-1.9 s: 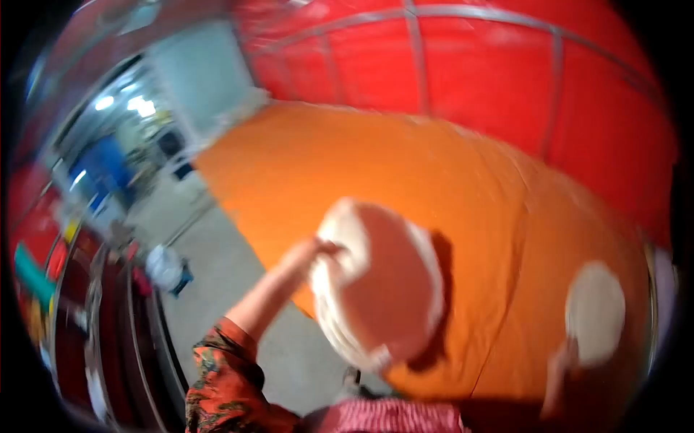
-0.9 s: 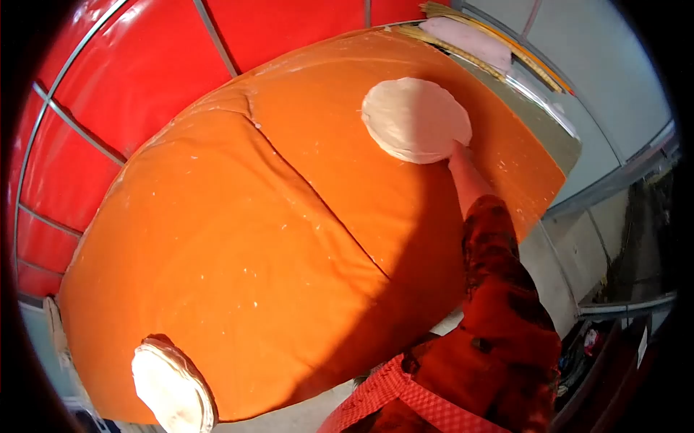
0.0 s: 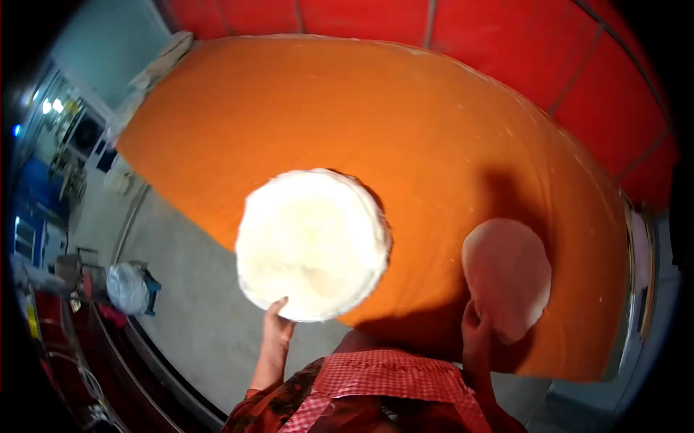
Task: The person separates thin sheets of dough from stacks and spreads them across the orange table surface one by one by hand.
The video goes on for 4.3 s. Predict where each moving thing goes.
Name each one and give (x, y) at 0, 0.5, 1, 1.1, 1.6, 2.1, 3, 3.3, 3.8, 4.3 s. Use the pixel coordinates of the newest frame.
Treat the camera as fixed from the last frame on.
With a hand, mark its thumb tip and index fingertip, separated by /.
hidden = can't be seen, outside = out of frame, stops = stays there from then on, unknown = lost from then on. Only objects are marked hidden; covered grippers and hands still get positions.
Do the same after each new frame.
large stack of dough sheets: (312, 245) (291, 234) (228, 161) (227, 161) (216, 165) (214, 167) (226, 168) (234, 174) (231, 170) (221, 169)
thin stack of round dough sheets: (506, 278) (481, 273) stops
thin stack of oval dough sheets: hidden hidden hidden hidden hidden (242, 155) (256, 166) (293, 100) (415, 130) (415, 130)
left hand: (284, 300)/(284, 290) (254, 257)/(253, 234) (190, 164)/(201, 154) (194, 176)/(203, 170) (186, 191)/(198, 186) (187, 185)/(203, 184) (197, 198)/(203, 193) (199, 198)/(203, 191) (188, 202)/(198, 193) (194, 197)/(199, 190)
right hand: (490, 306)/(487, 299) (377, 286)/(355, 287) (273, 203)/(274, 196) (268, 192)/(269, 188) (191, 201)/(196, 182) (194, 187)/(199, 185) (206, 188)/(210, 183) (288, 96)/(293, 97) (250, 185)/(253, 170) (206, 196)/(212, 185)

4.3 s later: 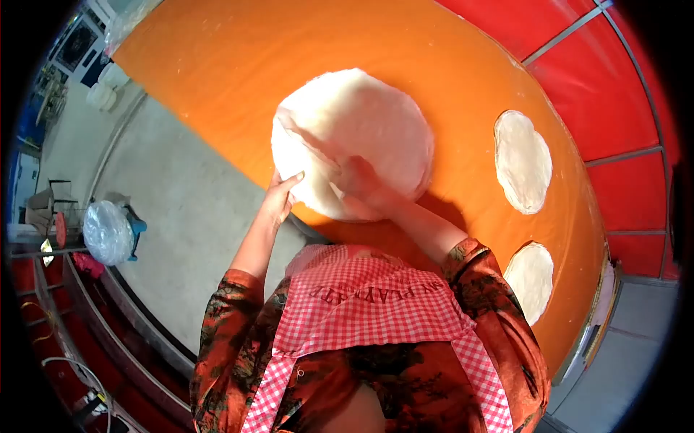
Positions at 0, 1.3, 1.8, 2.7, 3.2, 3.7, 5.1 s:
large stack of dough sheets: (351, 147) (278, 94) (214, 69) (212, 67) (214, 70) (236, 80) (189, 57)
thin stack of oval dough sheets: (356, 130) (455, 79) stops
thin stack of round dough sheets: hidden hidden hidden hidden hidden (256, 70) (395, 161)
left hand: (299, 175)/(294, 160) (221, 79)/(235, 66) (177, 81)/(191, 76) (179, 71)/(194, 69) (181, 75)/(196, 73) (187, 93)/(191, 85) (163, 67)/(177, 60)
right hand: (331, 184)/(331, 166) (304, 155)/(321, 161) (183, 88)/(201, 73) (180, 84)/(195, 81) (180, 82)/(194, 82) (227, 55)/(234, 48) (167, 73)/(178, 69)

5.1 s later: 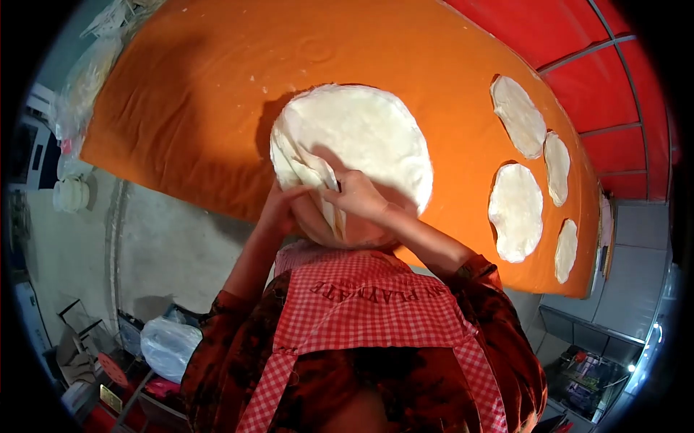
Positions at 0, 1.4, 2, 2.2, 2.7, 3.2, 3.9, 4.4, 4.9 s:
large stack of dough sheets: (351, 165) (343, 162) (298, 169) (282, 171) (298, 170) (277, 141) (175, 106) (179, 106) (201, 104)
pinkish thin dough sheet: (349, 143) (432, 79) stops
thin stack of round dough sheets: hidden (350, 149) (329, 151) (375, 132) (440, 171) stops
thin pale dough sheet: hidden hidden hidden hidden hidden hidden (187, 96) (187, 91) (292, 7)
left hand: (307, 188)/(302, 161) (291, 195)/(300, 177) (243, 178)/(249, 171) (216, 182)/(225, 175) (226, 204)/(240, 192) (200, 136)/(211, 122) (143, 146)/(160, 132) (152, 135)/(159, 128) (158, 145)/(162, 135)
right hand: (323, 196)/(324, 181) (309, 204)/(309, 185) (329, 155)/(319, 135) (432, 124)/(426, 117) (459, 203)/(461, 197) (328, 194)/(338, 192) (153, 147)/(163, 123) (144, 131)/(155, 120) outside

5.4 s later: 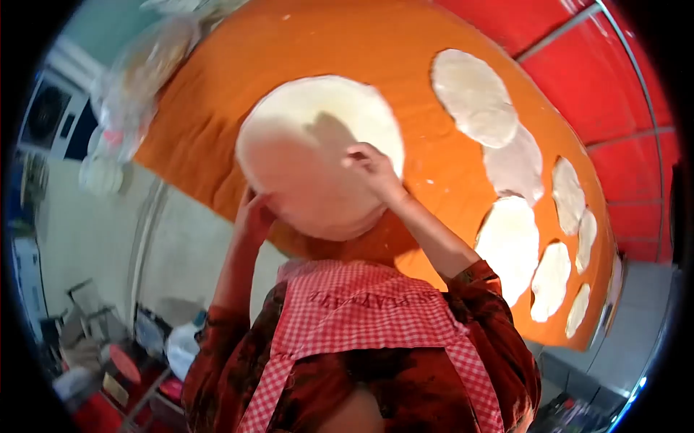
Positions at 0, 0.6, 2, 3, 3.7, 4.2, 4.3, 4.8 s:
large stack of dough sheets: (320, 157) (310, 156) (308, 161) (269, 178) stops
thin stack of round dough sheets: hidden (318, 140) (317, 144) (427, 173) stops
left hand: (267, 191)/(266, 172) (276, 180)/(275, 158) (283, 187)/(273, 165) (221, 213)/(219, 179) (230, 205)/(226, 174) (227, 206)/(226, 181) stops
right hand: (360, 158)/(359, 151) (285, 191)/(294, 161) (280, 189)/(287, 178) (354, 202)/(354, 186) (236, 195)/(250, 179) (259, 216)/(254, 182) (260, 217)/(255, 183) (259, 216)/(254, 188)

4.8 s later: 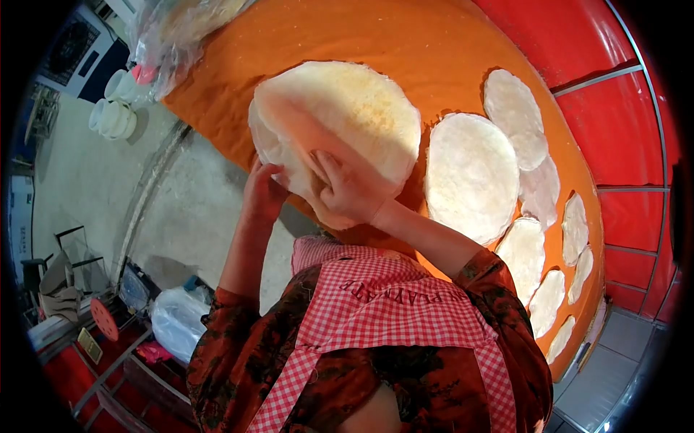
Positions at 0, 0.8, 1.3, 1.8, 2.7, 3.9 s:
large stack of dough sheets: (334, 143) (326, 150) (332, 146) (330, 146) (335, 143) (320, 155)
thin pale dough sheet: (345, 124) (486, 52) (458, 68) stops
torn thin dough sheet: hidden (379, 45) (420, 26) outside (365, 122) (368, 116)
left hand: (279, 164)/(280, 142) (273, 179)/(268, 163) (271, 178)/(267, 162) (254, 180)/(267, 171) (256, 175)/(270, 167) (261, 184)/(271, 174)
right hand: (317, 184)/(318, 153) (530, 71)/(526, 69) (427, 74)/(440, 55) outside (481, 141)/(481, 144) (384, 159)/(380, 142)

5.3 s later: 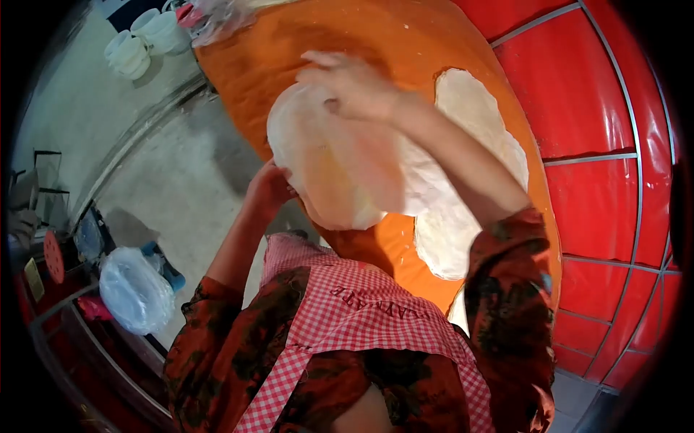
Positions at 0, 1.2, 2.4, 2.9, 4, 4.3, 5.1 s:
large stack of dough sheets: (325, 162) (355, 150) (374, 144) (391, 158) stops
thin stack of round dough sheets: (503, 385) (503, 385) (503, 385) (503, 385) (503, 385) (503, 387) (519, 379)
left hand: (284, 167)/(294, 154) (310, 163)/(320, 162) (383, 193)/(392, 181) (428, 345)/(435, 341) (449, 355)/(452, 353) (420, 380)/(419, 377) (514, 393)/(514, 388)
right hand: (334, 95)/(308, 76) (313, 188)/(334, 150) (430, 299)/(424, 296) (396, 395)/(394, 394) (484, 411)/(485, 409) (496, 410)/(495, 407) (516, 399)/(519, 395)

